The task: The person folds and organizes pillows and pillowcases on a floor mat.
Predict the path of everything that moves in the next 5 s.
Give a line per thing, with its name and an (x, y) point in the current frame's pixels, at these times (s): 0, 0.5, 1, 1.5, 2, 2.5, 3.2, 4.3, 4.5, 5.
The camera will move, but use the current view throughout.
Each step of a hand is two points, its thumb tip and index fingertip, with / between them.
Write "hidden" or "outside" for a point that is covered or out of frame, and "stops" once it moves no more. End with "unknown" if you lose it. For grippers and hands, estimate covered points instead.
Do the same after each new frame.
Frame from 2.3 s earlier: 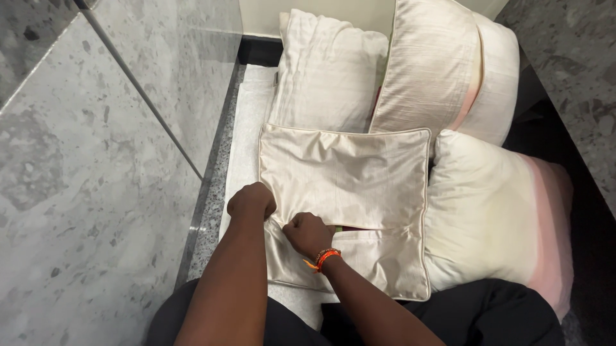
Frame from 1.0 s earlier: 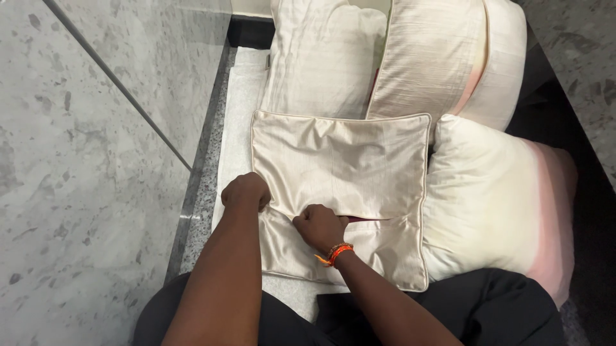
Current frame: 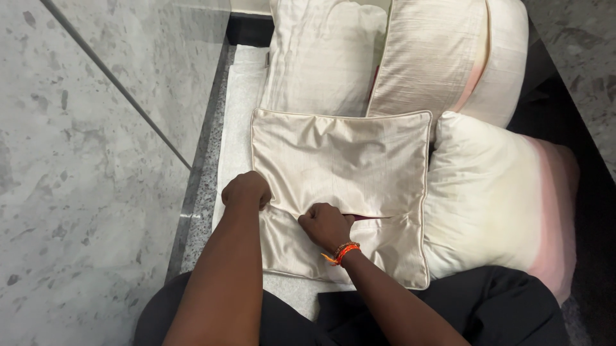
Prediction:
cream satin zippered pillowcase: (341, 196) (342, 195) (341, 195) (341, 195) (338, 195) (338, 195) (336, 195) (327, 200) stops
left hand: (256, 206)/(257, 202) (258, 205)/(258, 201) (257, 206)/(257, 202) (256, 204)/(257, 201) (253, 204)/(254, 202) (253, 205)/(252, 203) (250, 203)/(250, 200) (240, 201)/(238, 198) (239, 202)/(238, 200) (242, 179)/(237, 175)
right hand: (304, 221)/(309, 228) (316, 220)/(320, 227) (319, 222)/(324, 229) (322, 222)/(328, 228) (327, 221)/(332, 227) (329, 221)/(335, 227) (334, 221)/(339, 225) (322, 224)/(327, 229) stops

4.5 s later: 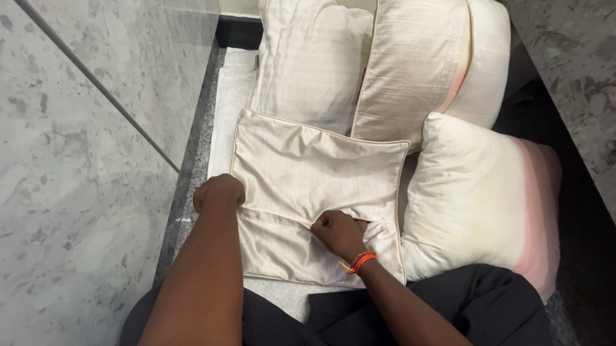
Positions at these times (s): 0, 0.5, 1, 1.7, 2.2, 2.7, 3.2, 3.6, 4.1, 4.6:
cream satin zippered pillowcase: (319, 203) (317, 204) (318, 205) (297, 188) (297, 194) stops
left hand: (231, 207)/(230, 204) (234, 183)/(228, 179) (262, 144)/(227, 132) (211, 123)/(204, 119) (299, 179)/(294, 177) (292, 211)/(278, 196) (291, 211)/(277, 198) (282, 210)/(277, 199) (292, 212)/(279, 199) (289, 213)/(281, 200)
right hand: (314, 228)/(319, 233) (317, 227)/(322, 231) (377, 166)/(413, 145) (360, 146)/(377, 124) (322, 225)/(321, 199) (313, 227)/(312, 218) (294, 213)/(300, 217) (295, 212)/(300, 214) (300, 211)/(305, 215) (301, 211)/(306, 216)

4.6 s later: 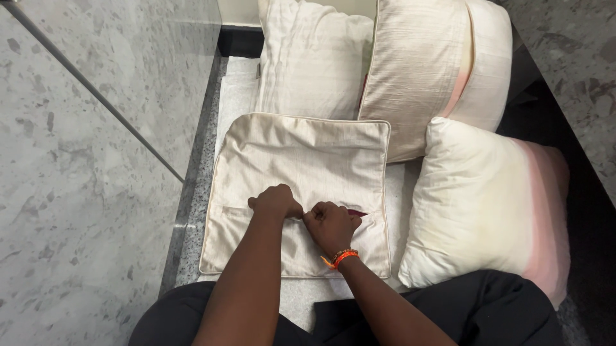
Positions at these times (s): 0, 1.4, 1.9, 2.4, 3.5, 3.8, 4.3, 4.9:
left hand: (295, 218)/(286, 205) (308, 216)/(297, 205) (308, 215)/(295, 202) (316, 216)/(297, 199) (313, 220)/(298, 203) (311, 221)/(298, 204) (314, 224)/(298, 205) (309, 219)/(298, 205)
right hand: (307, 215)/(312, 220) (315, 221)/(321, 218) (315, 217)/(321, 218) (325, 218)/(331, 217) (348, 222)/(344, 208) (347, 214)/(347, 210) (346, 213)/(346, 214) (329, 225)/(328, 219)

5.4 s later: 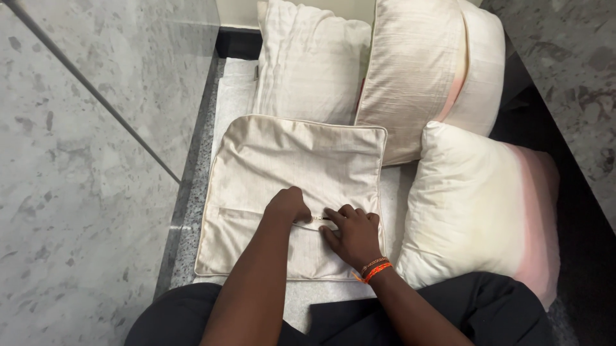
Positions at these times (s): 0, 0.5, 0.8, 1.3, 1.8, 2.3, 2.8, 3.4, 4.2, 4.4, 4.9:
right hand: (324, 229)/(327, 214) (334, 226)/(330, 216) (336, 226)/(333, 219) (323, 218)/(327, 220) (320, 220)/(326, 223) (324, 220)/(331, 224) (329, 224)/(334, 225) (329, 221)/(334, 225) (331, 221)/(336, 224) (335, 221)/(339, 224) (341, 221)/(345, 224)

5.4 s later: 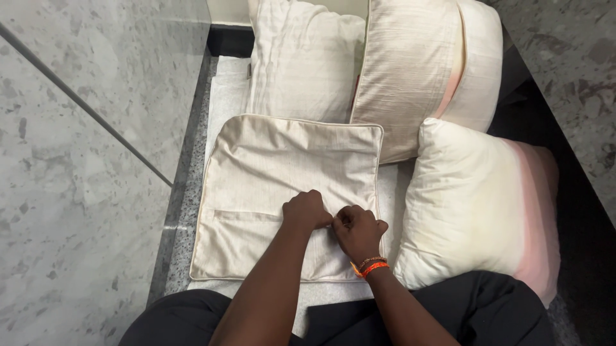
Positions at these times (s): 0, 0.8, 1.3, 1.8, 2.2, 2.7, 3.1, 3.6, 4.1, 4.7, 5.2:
left hand: (327, 221)/(315, 212) (336, 219)/(316, 207) (340, 218)/(316, 209) (339, 219)/(317, 210) (339, 219)/(325, 208) (339, 217)/(324, 206) (339, 219)/(325, 208) (343, 218)/(326, 207) stops
right hand: (335, 221)/(339, 223) (338, 219)/(346, 221) (340, 218)/(348, 224) (340, 219)/(348, 222) (341, 219)/(348, 222) (342, 218)/(351, 222) (348, 217)/(356, 220) (350, 216)/(356, 218) (352, 216)/(357, 219) (352, 216)/(355, 219) (350, 227)/(350, 225)

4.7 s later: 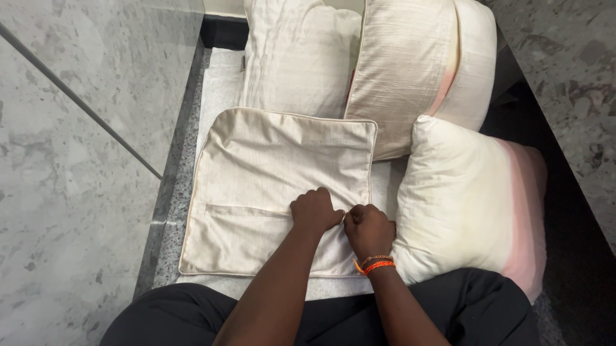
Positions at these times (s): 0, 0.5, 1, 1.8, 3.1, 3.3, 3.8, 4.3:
right hand: (347, 214)/(351, 216) (345, 224)/(346, 222) (348, 236)/(352, 214) (354, 214)/(359, 217) (351, 218)/(356, 224) (352, 223)/(356, 228) (359, 219)/(361, 202) (361, 212)/(382, 191)

